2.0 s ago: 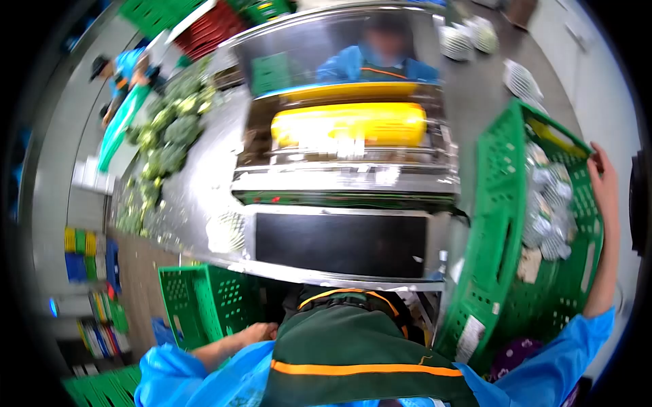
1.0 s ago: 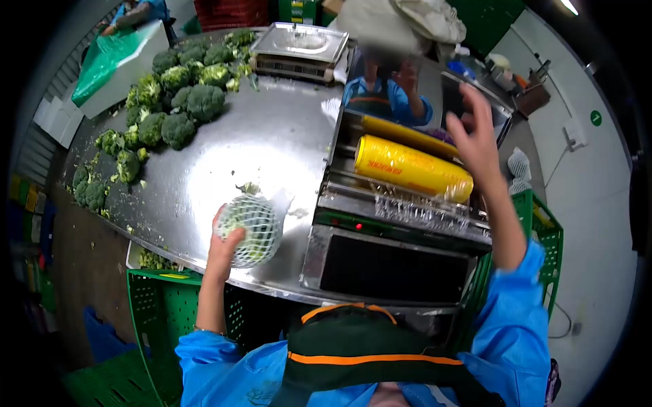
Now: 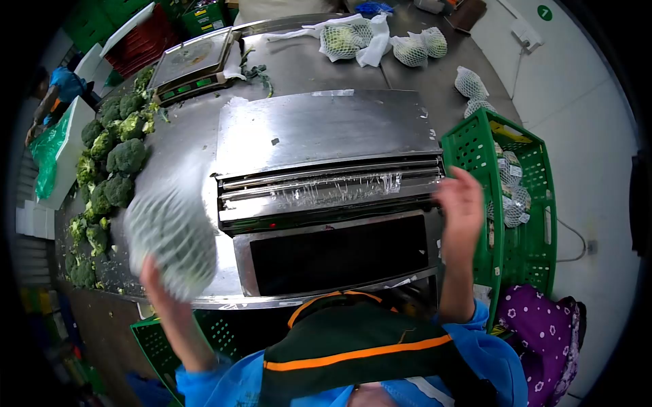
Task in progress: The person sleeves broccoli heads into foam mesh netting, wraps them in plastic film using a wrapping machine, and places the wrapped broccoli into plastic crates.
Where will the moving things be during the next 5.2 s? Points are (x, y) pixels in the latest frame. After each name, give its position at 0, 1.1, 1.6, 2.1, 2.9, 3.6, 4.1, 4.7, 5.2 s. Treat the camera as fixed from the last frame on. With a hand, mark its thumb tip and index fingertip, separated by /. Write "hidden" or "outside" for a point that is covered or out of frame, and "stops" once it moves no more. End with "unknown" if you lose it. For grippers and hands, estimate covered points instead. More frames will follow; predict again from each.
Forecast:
broccoli in white foam net: (171, 242) (359, 117) (359, 117) (359, 117) (364, 175) (350, 260) (357, 310) (344, 293) (555, 215)
left hand: (147, 258)/(158, 228) (261, 208)/(260, 221) (243, 117)/(247, 133) (182, 53)/(203, 50) (330, 207)/(330, 137) (295, 255)/(301, 255) (327, 297)/(332, 300) (332, 326)/(318, 268) (390, 252)/(398, 227)
right hand: (444, 191)/(455, 167) (410, 198)/(414, 204) (402, 173)/(406, 153) (469, 135)/(466, 132) (394, 211)/(385, 146) (422, 259)/(413, 265) (376, 288)/(369, 293) (378, 306)/(373, 275) (568, 234)/(559, 222)

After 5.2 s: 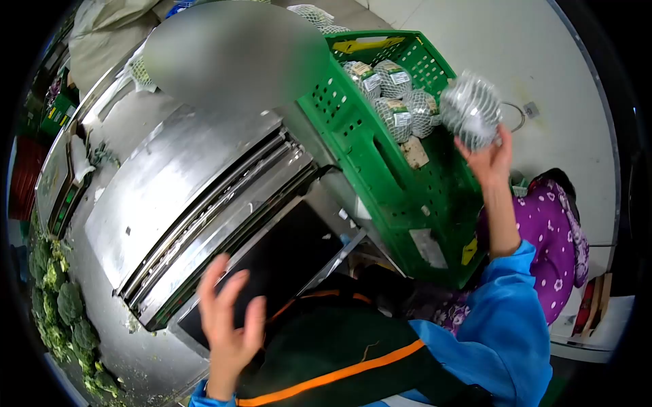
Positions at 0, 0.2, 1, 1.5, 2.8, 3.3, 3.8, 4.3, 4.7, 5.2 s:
broccoli in white foam net: (471, 109) (402, 130) hidden hidden hidden hidden hidden (378, 131) stops
steel wrapping machine lid: (173, 188) (173, 188) (180, 178) (149, 152) (137, 142) (176, 172) (170, 166) stops
piece of clear plastic film: hidden hidden hidden (249, 157) (213, 268) (189, 276) (217, 251) (204, 260) (205, 257) (193, 272)
yellow roll of plastic film: hidden hidden hidden (177, 185) (121, 233) hidden hidden hidden hidden hidden
left hand: (256, 300)/(241, 275) (140, 268)/(122, 243) (116, 293)/(112, 292) (45, 261)/(46, 256) (56, 266)/(55, 261) (114, 297)/(104, 287) (215, 292)/(193, 269) (190, 309)/(188, 293) (193, 289)/(181, 270) (179, 311)/(155, 302)
right hand: (501, 125)/(480, 114) (431, 134)/(414, 131) (281, 115)/(286, 118) (283, 113)/(286, 113) (255, 295)/(281, 303) (249, 320)/(220, 326) (330, 117)/(318, 111) (261, 118)/(256, 116) (255, 115)/(257, 124) (259, 113)/(256, 121)

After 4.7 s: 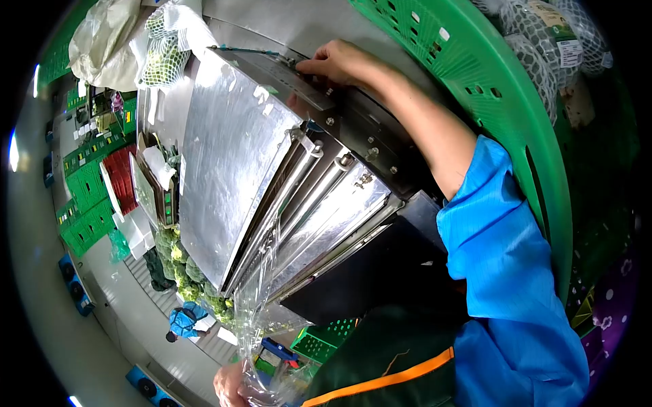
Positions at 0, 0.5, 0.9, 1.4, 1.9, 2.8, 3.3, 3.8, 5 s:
piece of clear plastic film: (260, 331) (256, 333) (257, 337) (257, 329) (269, 349) (290, 400) (301, 382) (335, 363) (299, 378)
left hand: (243, 377)/(233, 364) (237, 388)/(224, 375) (244, 381)/(239, 366) (222, 368)/(229, 363) (258, 393)/(242, 374) outside (332, 406)/(333, 403) (255, 363)/(252, 345) (277, 365)/(270, 352)
right hand: (297, 69)/(313, 73) (298, 68)/(306, 73) (295, 64)/(313, 65) (303, 71)/(311, 72) (266, 31)/(280, 27) (296, 97)/(315, 103) (312, 123)/(331, 105) (337, 365)/(330, 362) outside

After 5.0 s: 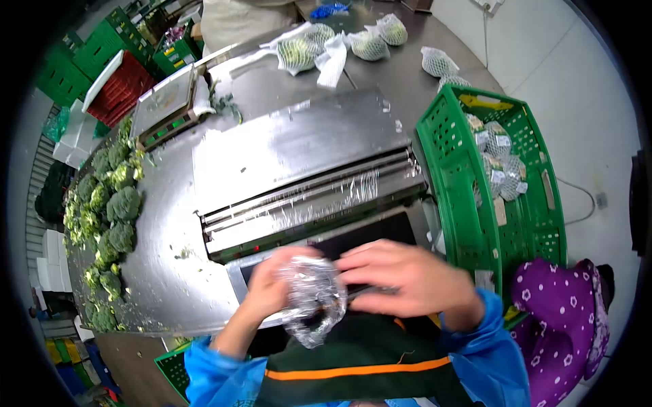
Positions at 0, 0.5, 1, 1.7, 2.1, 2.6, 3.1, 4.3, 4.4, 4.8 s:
broccoli in white foam net: (367, 45) hidden hidden (253, 161) (253, 161) (254, 152) (314, 251) (315, 336) (400, 331) (534, 209)

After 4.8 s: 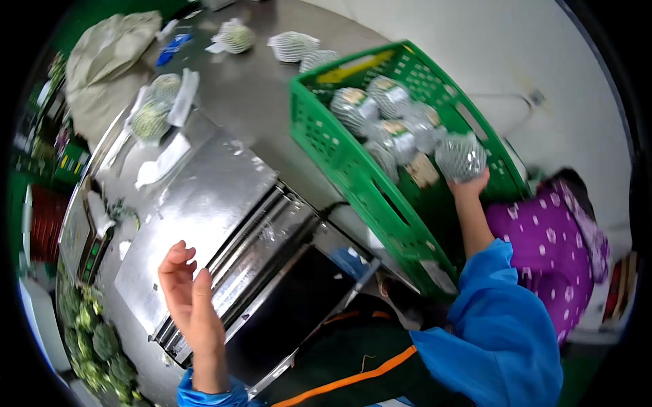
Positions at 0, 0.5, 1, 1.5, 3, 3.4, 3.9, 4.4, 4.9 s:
broccoli in white foam net: (150, 121) (150, 122) (148, 125) (139, 230) (140, 301) (178, 234) (250, 303) (279, 339) (315, 348)
left hand: (201, 273)/(183, 248) (148, 140)/(133, 125) (161, 138)/(149, 110) (162, 258)/(117, 213) (175, 399)/(186, 402) (139, 282)/(121, 259) (230, 363)/(200, 320) (225, 380)/(232, 376) (287, 372)/(285, 368)
right hand: (484, 155)/(471, 137) (396, 176)/(404, 148) (376, 184)/(380, 174) (380, 184)/(379, 161) (295, 286)/(307, 287) (197, 198)/(182, 183) (253, 293)/(253, 290) (330, 323)/(326, 328) (328, 330)/(327, 332)

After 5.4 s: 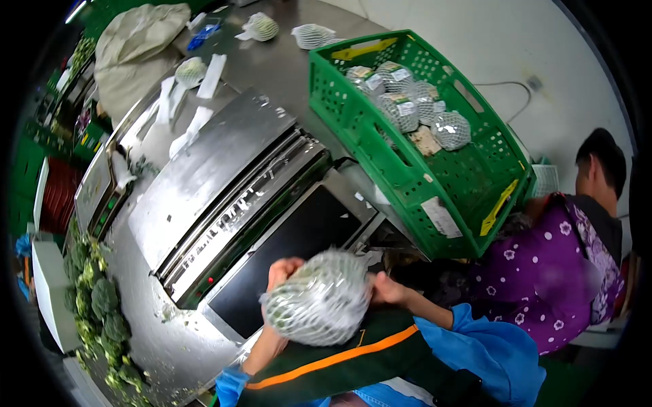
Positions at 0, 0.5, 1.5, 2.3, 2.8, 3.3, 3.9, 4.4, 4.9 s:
broccoli in white foam net: (320, 298) (441, 136) hidden hidden hidden hidden hidden hidden hidden
broccoli in white foam net: (331, 49) (331, 49) (332, 56) (185, 87) (160, 166) (175, 167) stops
left hand: (281, 271)/(297, 267) (308, 267)/(308, 253) (309, 282)/(305, 271) (297, 275)/(289, 265) (178, 193)/(154, 180) (170, 278)/(162, 281) (187, 263)/(185, 279) (168, 266)/(173, 275) (176, 267)/(178, 278)
right hand: (366, 269)/(331, 276) (462, 134)/(443, 133) (324, 55)/(334, 53) (219, 92)/(203, 92) (185, 152)/(188, 143) (275, 162)/(291, 153) (277, 160)/(262, 171) (263, 158)/(254, 159) (258, 158)/(256, 155)

